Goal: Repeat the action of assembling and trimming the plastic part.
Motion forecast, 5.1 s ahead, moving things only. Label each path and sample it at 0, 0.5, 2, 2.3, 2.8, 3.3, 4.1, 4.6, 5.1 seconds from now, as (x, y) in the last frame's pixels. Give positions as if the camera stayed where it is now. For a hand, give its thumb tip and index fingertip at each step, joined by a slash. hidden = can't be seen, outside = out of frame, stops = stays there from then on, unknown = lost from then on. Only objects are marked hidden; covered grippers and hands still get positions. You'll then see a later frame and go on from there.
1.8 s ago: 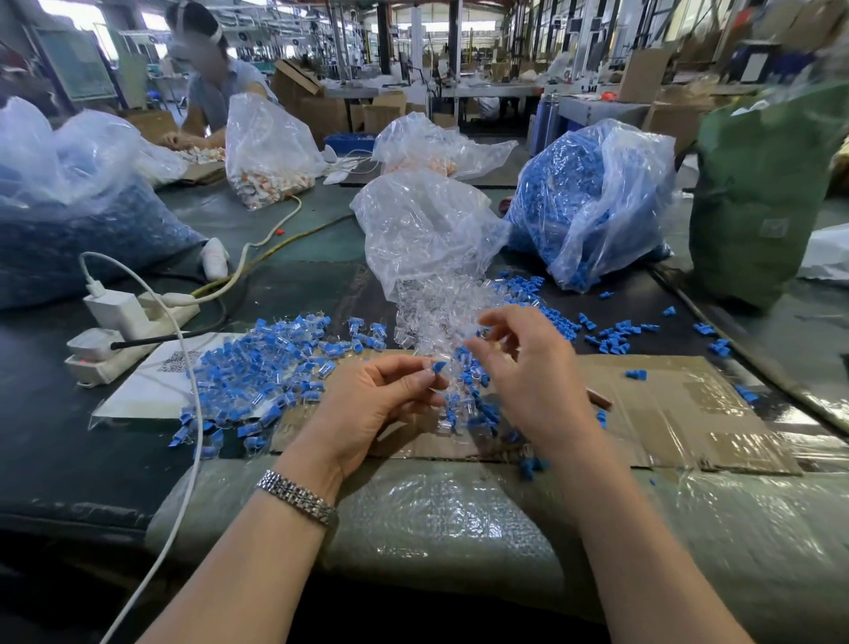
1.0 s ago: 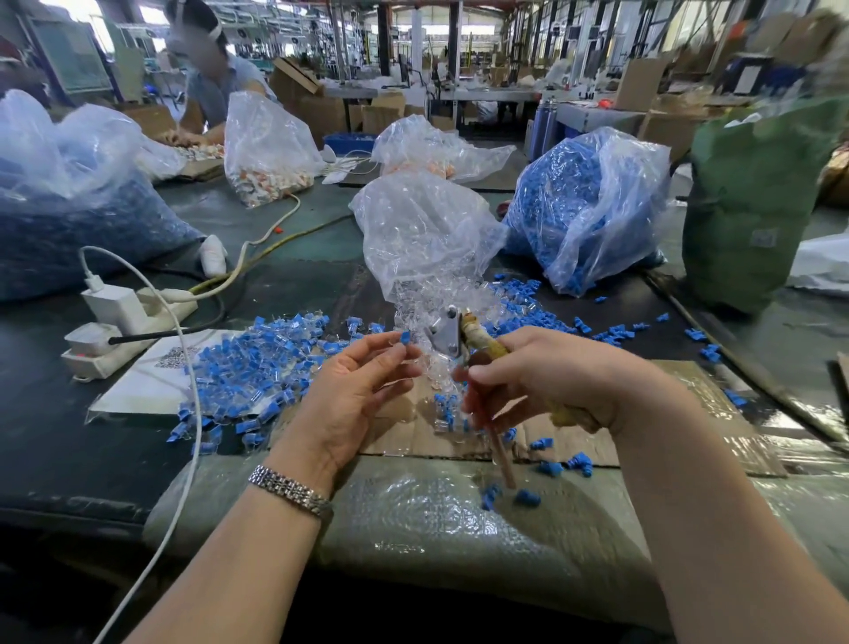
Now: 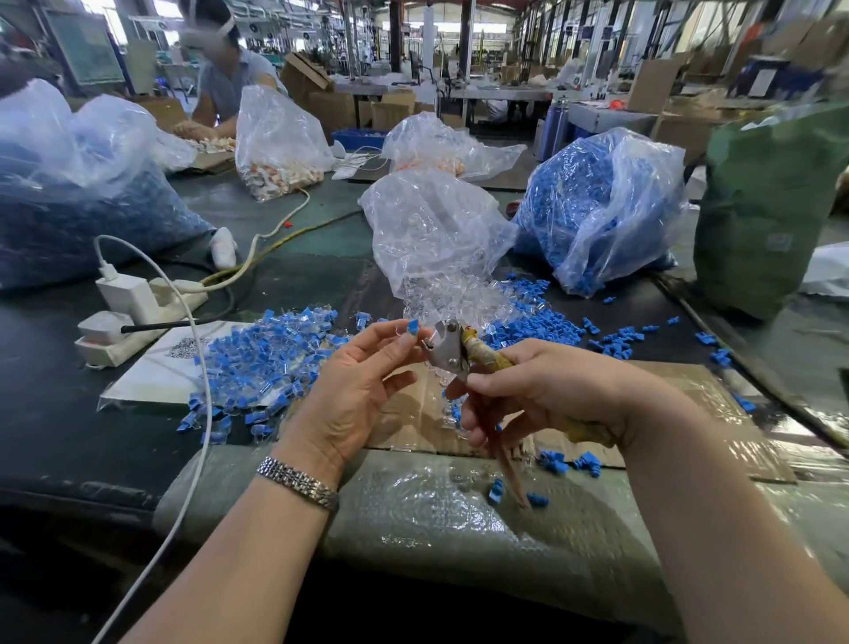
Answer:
cutting pliers with red and yellow handles: (486, 382) (491, 388) (555, 361) (557, 365) (610, 389) (610, 389) (610, 389) (610, 389) (567, 366)
small blue and clear plastic part: (414, 328) (421, 333) hidden hidden (323, 395) stops
left hand: (412, 341)/(420, 325) (422, 347)/(425, 330) (368, 345)/(377, 325) (392, 359)/(388, 332) (452, 428)/(447, 401) (453, 378)/(457, 373) (433, 358)/(446, 357) (447, 380)/(456, 366) (445, 381)/(453, 365)
right hand: (468, 387)/(459, 408) (476, 397)/(469, 417) (542, 374)/(578, 374) (532, 377)/(575, 365) (546, 477)/(551, 449) (526, 390)/(522, 384) (462, 354)/(450, 352) (467, 363)/(452, 364) (551, 381)/(576, 375)

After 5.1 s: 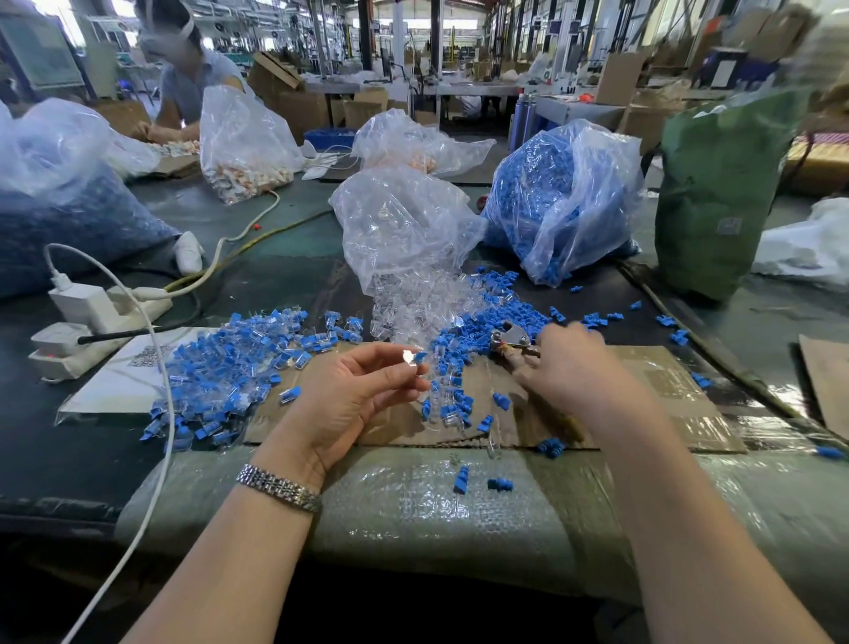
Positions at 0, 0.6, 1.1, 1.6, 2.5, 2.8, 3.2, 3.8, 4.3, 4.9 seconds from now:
cutting pliers with red and yellow handles: (525, 352) (511, 344) (461, 375) (459, 369) (556, 361) (556, 361) (556, 361) (556, 361) (556, 361) (531, 355)
small blue and clear plastic part: (415, 357) (394, 333) (401, 337) (400, 335) hidden hidden hidden hidden hidden hidden
small blue and clear plastic part: (499, 483) (499, 483) (499, 483) (499, 483) (499, 483) (499, 483) (499, 483) (445, 346) (427, 366) (430, 369)
left hand: (409, 373)/(417, 357) (390, 349)/(397, 333) (397, 352)/(402, 333) (398, 347)/(400, 330) (416, 378)/(416, 377) (463, 413)/(453, 387) (440, 391)/(445, 376) (423, 374)/(435, 359) stops
right hand: (517, 368)/(540, 362) (491, 351)/(495, 376) (439, 380)/(455, 403) (409, 352)/(453, 401) (505, 455)/(503, 441) (483, 402)/(490, 411) (470, 469)/(484, 453) (455, 347)/(453, 347) (435, 365)/(431, 365) (522, 380)/(554, 371)

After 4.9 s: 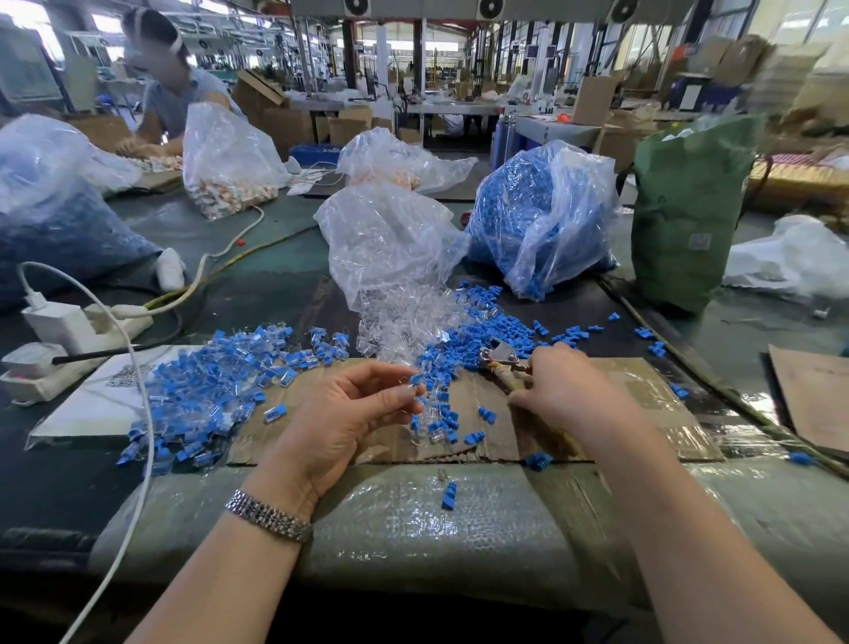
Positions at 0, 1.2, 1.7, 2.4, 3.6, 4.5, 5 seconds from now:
cutting pliers with red and yellow handles: (515, 369) (451, 411) (452, 414) (462, 425) (436, 361) (450, 418) (438, 419)
small blue and clear plastic part: (415, 385) (395, 363) (395, 367) (398, 371) (421, 390) (396, 362) (396, 368)
left hand: (408, 395)/(415, 376) (395, 379)/(397, 358) (394, 379)/(396, 359) (396, 389)/(401, 369) (418, 400)/(431, 383) (390, 374)/(397, 353) (393, 381)/(401, 361)
right hand: (507, 394)/(538, 385) (425, 407)/(443, 424) (421, 403)/(447, 428) (424, 407)/(442, 440) (429, 387)/(433, 394) (419, 404)/(442, 432) (400, 404)/(438, 441)

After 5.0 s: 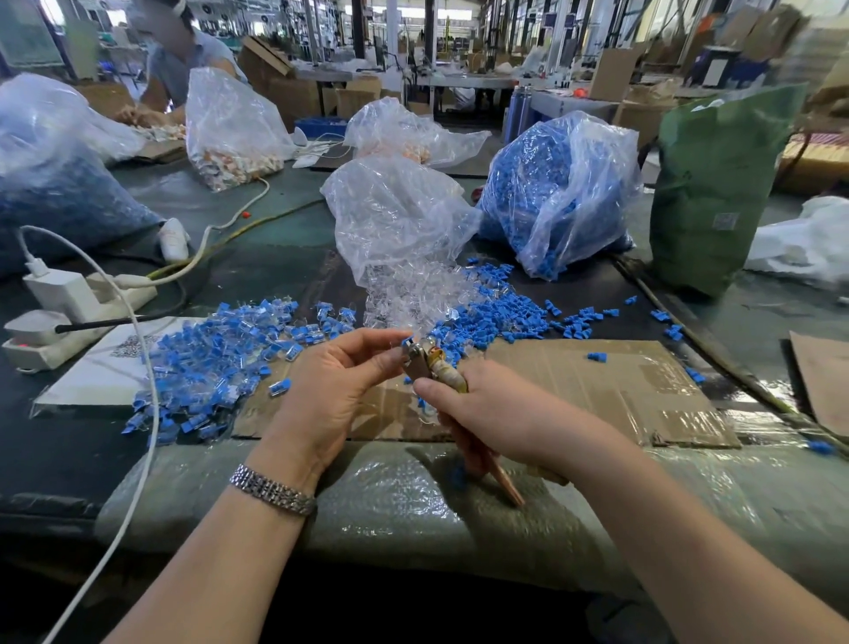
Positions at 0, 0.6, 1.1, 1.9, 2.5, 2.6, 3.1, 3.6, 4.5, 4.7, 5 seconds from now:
cutting pliers with red and yellow handles: (455, 396) (464, 385) (537, 350) (572, 370) (572, 370) (572, 370) (572, 370) (534, 346) (470, 387) (465, 389) (465, 392)
small blue and clear plastic part: hidden hidden hidden hidden (437, 360) (434, 364) (434, 370) (423, 359) (403, 333) (405, 334) (408, 341)
left hand: (403, 357)/(411, 337) (403, 352)/(409, 333) (361, 345)/(372, 329) (439, 375)/(427, 379) (421, 376)/(430, 363) (422, 374)/(431, 362) (426, 379)/(440, 365) (414, 371)/(426, 357) (398, 345)/(405, 325) (401, 347)/(407, 327) (403, 354)/(411, 336)
right hand: (410, 380)/(448, 420) (420, 381)/(448, 422) (511, 363)/(550, 358) (473, 358)/(473, 357) (453, 364)/(447, 352) (448, 367)/(442, 357) (444, 373)/(440, 364) (513, 347)/(537, 325) (459, 394)/(463, 412) (435, 390)/(452, 413) (430, 382)/(455, 411)

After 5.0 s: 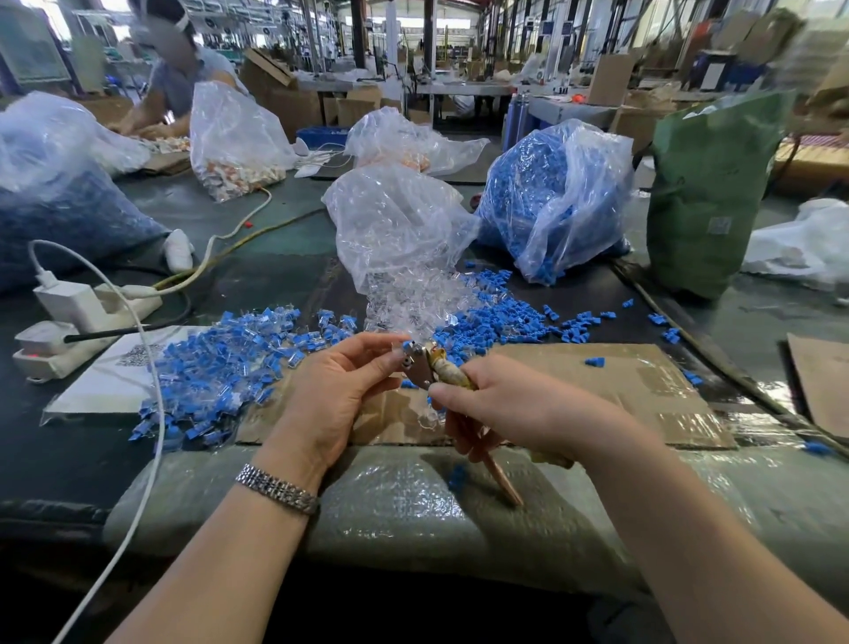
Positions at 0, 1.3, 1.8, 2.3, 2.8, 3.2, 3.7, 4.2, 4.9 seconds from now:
cutting pliers with red and yellow handles: (459, 396) (438, 391) (524, 355) (569, 382) (569, 382) (569, 382) (569, 382) (533, 357) (472, 388)
small blue and clear plastic part: hidden (430, 444) (430, 444) (430, 445) (426, 393) (423, 351) (418, 364) (419, 364) (391, 336)
left hand: (401, 360)/(409, 342) (397, 353)/(401, 342) (415, 381)/(417, 375) (435, 407)/(430, 395) (404, 375)/(411, 360) (402, 366)/(417, 355) (410, 379)/(420, 362) (411, 376)/(417, 362) (387, 354)/(393, 334)
right hand: (428, 387)/(453, 415) (413, 365)/(429, 418) (506, 370)/(549, 364) (420, 436)/(428, 427) (452, 359)/(455, 365) (432, 346)/(435, 347) (423, 361)/(426, 363) (499, 351)/(527, 335) (454, 394)/(465, 407)

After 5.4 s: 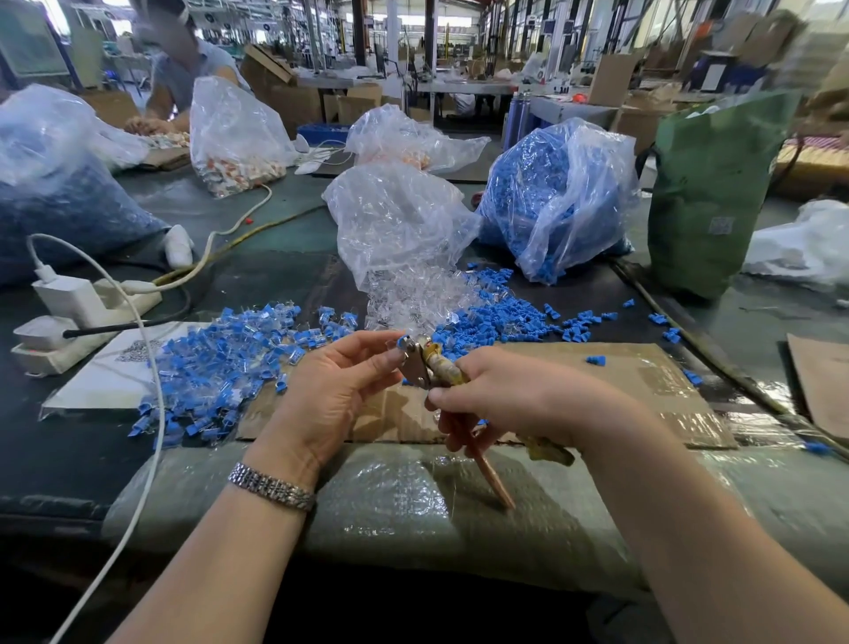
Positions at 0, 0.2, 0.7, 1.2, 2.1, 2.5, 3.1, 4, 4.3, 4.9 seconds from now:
cutting pliers with red and yellow handles: (454, 394) (452, 396) (480, 382) (527, 354) (632, 402) (632, 402) (524, 360) (463, 396) (461, 398) (516, 354)
small blue and clear plastic part: (401, 343) (400, 346) (378, 339) hidden hidden hidden hidden hidden hidden hidden
small blue and clear plastic part: hidden hidden hidden hidden (434, 380) (443, 379) (438, 374) (409, 343) (409, 345) (327, 346)
left hand: (399, 361)/(405, 339) (403, 362)/(405, 342) (381, 350)/(380, 337) (416, 383)/(420, 376) (432, 391)/(440, 379) (433, 384)/(447, 376) (429, 382)/(440, 369) (403, 358)/(412, 341) (406, 360)/(412, 343) (325, 354)/(320, 340)
right hand: (429, 396)/(440, 414) (413, 385)/(435, 419) (441, 362)/(460, 399) (508, 369)/(547, 353) (477, 366)/(473, 366) (453, 374)/(442, 373) (515, 367)/(531, 345) (444, 400)/(451, 414) (423, 385)/(445, 418) (486, 362)/(527, 376)

